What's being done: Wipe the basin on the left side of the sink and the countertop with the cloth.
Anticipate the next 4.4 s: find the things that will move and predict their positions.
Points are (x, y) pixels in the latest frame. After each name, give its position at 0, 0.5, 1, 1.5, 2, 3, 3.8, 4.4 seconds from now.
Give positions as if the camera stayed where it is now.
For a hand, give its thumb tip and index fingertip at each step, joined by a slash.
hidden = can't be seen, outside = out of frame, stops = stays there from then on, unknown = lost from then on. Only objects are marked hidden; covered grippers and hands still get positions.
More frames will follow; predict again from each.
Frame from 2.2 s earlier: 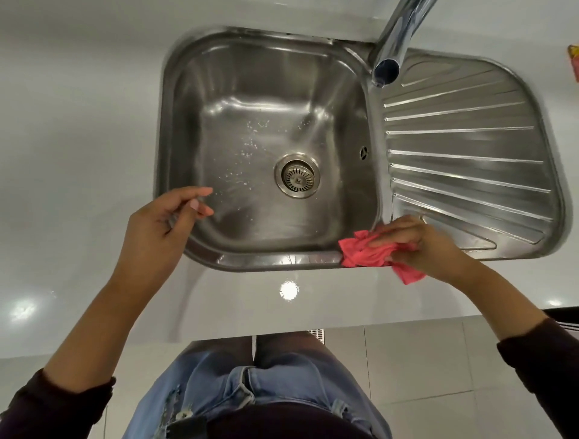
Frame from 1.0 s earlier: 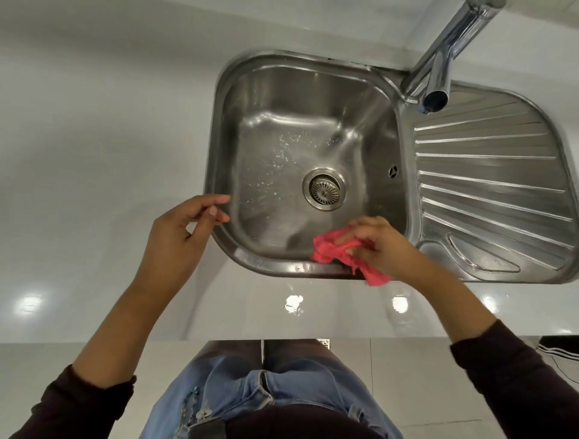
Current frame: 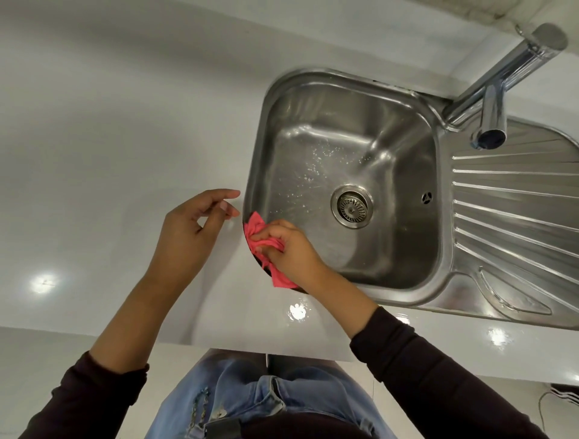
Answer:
pink cloth: (263, 246) (308, 211) (445, 167) (432, 122) (394, 100) (354, 89) (271, 144) (345, 200)
left hand: (221, 202)/(239, 192) (241, 169)/(257, 161) (330, 136)/(353, 129) (342, 138)/(363, 127) (319, 139)/(337, 127) (243, 144)/(258, 136) (235, 162)/(251, 154) (271, 166)/(293, 159)
right hand: (263, 251)/(253, 240) (311, 202)/(305, 192) (461, 164)/(463, 155) (433, 135)/(436, 136) (406, 103)/(403, 96) (360, 89)/(355, 80) (273, 133)/(265, 130) (353, 183)/(331, 168)

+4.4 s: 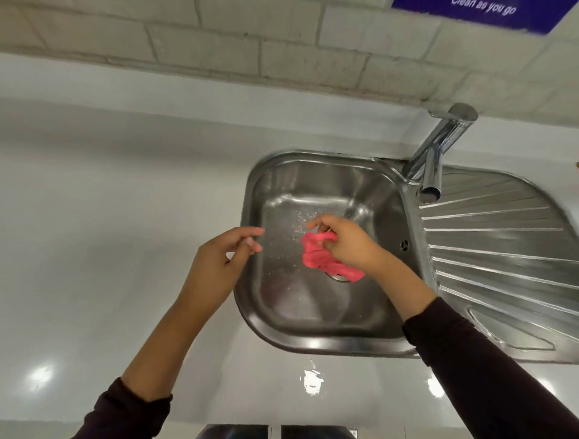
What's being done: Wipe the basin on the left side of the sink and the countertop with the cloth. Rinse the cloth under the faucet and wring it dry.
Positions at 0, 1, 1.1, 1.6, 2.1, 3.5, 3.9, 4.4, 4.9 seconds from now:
pink cloth: (324, 257) (370, 244) (366, 256) (389, 220) (384, 243) (344, 231) (394, 224) (407, 220) (395, 227)
chrome faucet lever: (440, 114) (440, 114) (440, 114) (440, 114) (440, 114) (440, 114) (454, 103) (463, 94) (457, 103)
left hand: (249, 237)/(267, 229) (349, 253)/(349, 247) (356, 252)/(356, 251) (389, 211)/(397, 206) (354, 235)/(375, 204) (344, 225)/(359, 234) (391, 229)/(402, 216) (403, 213)/(409, 218) (394, 197)/(397, 203)
right hand: (329, 241)/(308, 230) (397, 205)/(390, 189) (382, 224)/(380, 197) (365, 260)/(369, 221) (375, 257)/(363, 246) (367, 222)/(358, 198) (414, 112)/(420, 87) (438, 96)/(437, 87) (420, 203)/(381, 210)

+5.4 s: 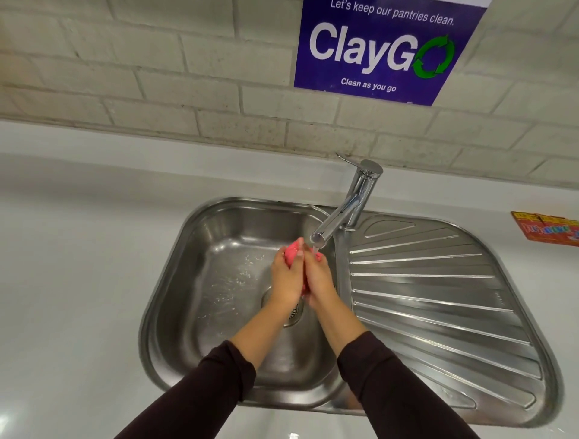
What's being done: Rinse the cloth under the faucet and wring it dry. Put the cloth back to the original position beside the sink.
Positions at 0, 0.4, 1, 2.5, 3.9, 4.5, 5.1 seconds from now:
pink cloth: (295, 256) (305, 249) (295, 265) hidden (259, 274) (255, 316) (386, 299)
left hand: (297, 251)/(295, 250) (315, 248)/(314, 238) (292, 248)/(297, 255) (307, 250)/(315, 263) (267, 264)/(259, 244) (255, 300)/(264, 284) (368, 289)/(356, 271)
right hand: (296, 245)/(293, 248) (309, 248)/(299, 250) (302, 253)/(299, 261) (308, 266)/(302, 266) (305, 202)/(306, 183) (276, 304)/(271, 301) (397, 299)/(397, 286)

